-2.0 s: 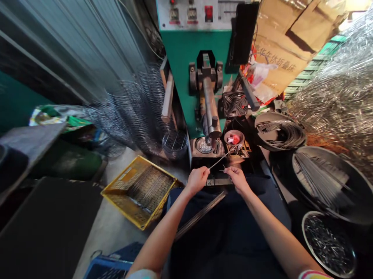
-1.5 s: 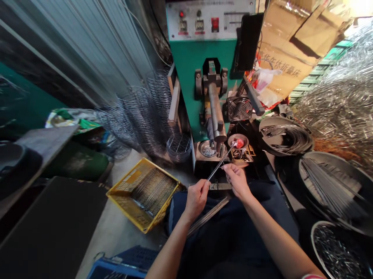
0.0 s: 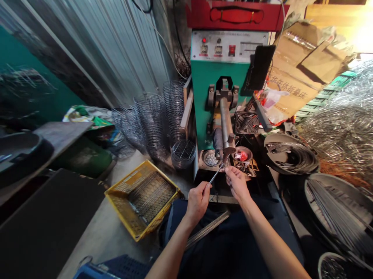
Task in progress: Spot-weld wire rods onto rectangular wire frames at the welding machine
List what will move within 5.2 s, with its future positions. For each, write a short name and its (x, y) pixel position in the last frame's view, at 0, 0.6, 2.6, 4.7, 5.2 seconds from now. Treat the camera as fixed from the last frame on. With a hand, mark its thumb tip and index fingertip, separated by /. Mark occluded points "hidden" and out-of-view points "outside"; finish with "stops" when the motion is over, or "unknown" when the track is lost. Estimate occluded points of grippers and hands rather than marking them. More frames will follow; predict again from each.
rectangular wire frame: hidden hidden hidden (254, 254) (244, 233)
left hand: (209, 185)/(212, 189) (211, 181)/(214, 186) (145, 219)/(145, 218) (202, 269)/(198, 248) outside/(184, 251)
right hand: (226, 168)/(227, 174) (229, 166)/(230, 172) (218, 241)/(218, 243) (352, 234)/(346, 226) (362, 244)/(350, 225)

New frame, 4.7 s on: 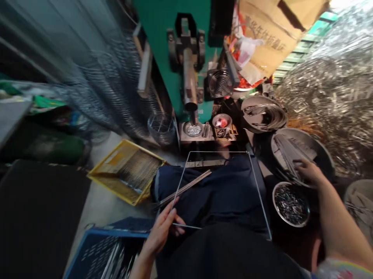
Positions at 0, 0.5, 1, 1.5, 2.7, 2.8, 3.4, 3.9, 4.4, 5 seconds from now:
rectangular wire frame: (221, 192) (213, 179) (211, 172) (212, 171) (206, 168) (207, 169) (208, 168) (205, 168) (207, 171) (208, 170)
straight wire rod: hidden (283, 157) (208, 169) (213, 167) (215, 165) (209, 165) (213, 163) (203, 166) (205, 169) (205, 169)
left hand: (178, 208)/(177, 197) (168, 217)/(165, 201) (178, 207)/(171, 192) (179, 204)/(172, 189) (176, 203)/(169, 188) (176, 202)/(169, 188) (178, 201)/(171, 187) (173, 204)/(167, 190) (174, 211)/(166, 194) (172, 214)/(165, 196)
right hand: (296, 168)/(294, 164) (293, 168)/(290, 158) (217, 205)/(208, 189) (218, 200)/(211, 184) (221, 196)/(214, 180) (217, 198)/(209, 182) (215, 194)/(210, 180) (215, 201)/(205, 187) (218, 210)/(206, 194) (220, 210)/(208, 197)

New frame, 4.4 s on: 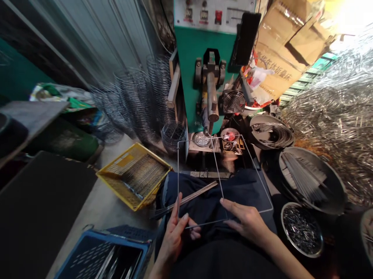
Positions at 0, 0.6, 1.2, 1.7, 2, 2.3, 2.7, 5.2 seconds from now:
rectangular wire frame: (220, 178) (222, 178) (221, 175) (214, 148) (207, 118) (204, 114) (205, 116) (208, 150)
straight wire rod: (219, 177) (219, 176) (218, 174) (215, 151) (203, 114) (202, 113) (202, 113) hidden
left hand: (188, 213)/(178, 197) (187, 216)/(177, 199) (187, 214)/(177, 197) (189, 178)/(179, 165) (184, 140)/(175, 132) (183, 134)/(175, 128) (183, 134)/(175, 128) (197, 158)/(199, 161)
right hand: (230, 220)/(220, 201) (232, 220)/(222, 203) (229, 218)/(221, 200) (220, 181)/(216, 165) (216, 141)/(216, 129) (215, 133)/(215, 125) (218, 133)/(219, 123) (220, 152)/(220, 156)

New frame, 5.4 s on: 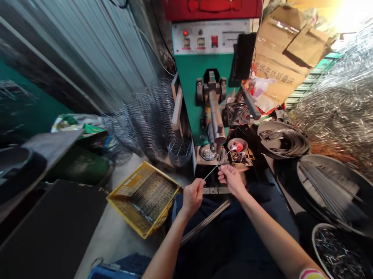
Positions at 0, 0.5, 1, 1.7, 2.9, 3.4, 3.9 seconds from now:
rectangular wire frame: (214, 168) (213, 165) (212, 164) (212, 162) (198, 179) (100, 209) hidden
left hand: (202, 183)/(205, 186) (201, 182)/(205, 184) (201, 180)/(205, 182) (202, 175)/(205, 179) (182, 197)/(185, 198) (113, 214)/(113, 214) (156, 220)/(157, 223)
right hand: (221, 166)/(220, 170) (219, 162)/(220, 167) (219, 160)/(220, 165) (220, 157)/(220, 162) (222, 219)/(222, 222) (218, 231)/(219, 234) (218, 228)/(218, 230)

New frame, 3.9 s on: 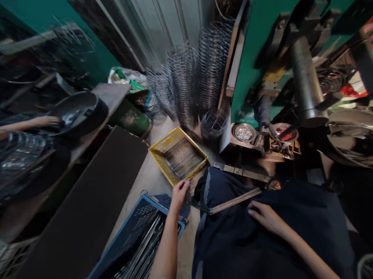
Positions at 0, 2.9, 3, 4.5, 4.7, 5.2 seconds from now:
rectangular wire frame: hidden (295, 174) (333, 173) (294, 201) (290, 199) (298, 197)
straight wire rod: hidden hidden hidden (356, 210) (326, 208) (338, 205)
left hand: (190, 181)/(190, 184) (260, 182)/(255, 178) (268, 195)/(266, 189) (247, 235)/(231, 203) (246, 237)/(230, 203) (253, 234)/(236, 200)
right hand: (249, 210)/(247, 211) outside unknown

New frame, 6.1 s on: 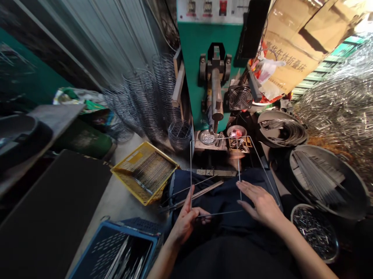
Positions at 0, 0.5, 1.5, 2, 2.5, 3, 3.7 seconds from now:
rectangular wire frame: (230, 174) (227, 176) (226, 178) (225, 175) (222, 160) (212, 117) (210, 112)
straight wire rod: (239, 169) (224, 172) (224, 176) (224, 173) (222, 164) (209, 114) (207, 110)
left hand: (200, 209)/(192, 189) (198, 213)/(189, 192) (194, 224)/(185, 198) (193, 220)/(184, 195) (194, 200)/(185, 178) (187, 143)/(181, 131) (186, 137)/(180, 126)
right hand: (240, 200)/(233, 186) (234, 209)/(225, 193) (240, 221)/(227, 204) (238, 218)/(226, 200) (230, 196)/(222, 181) (221, 140)/(219, 127) (218, 132)/(219, 125)

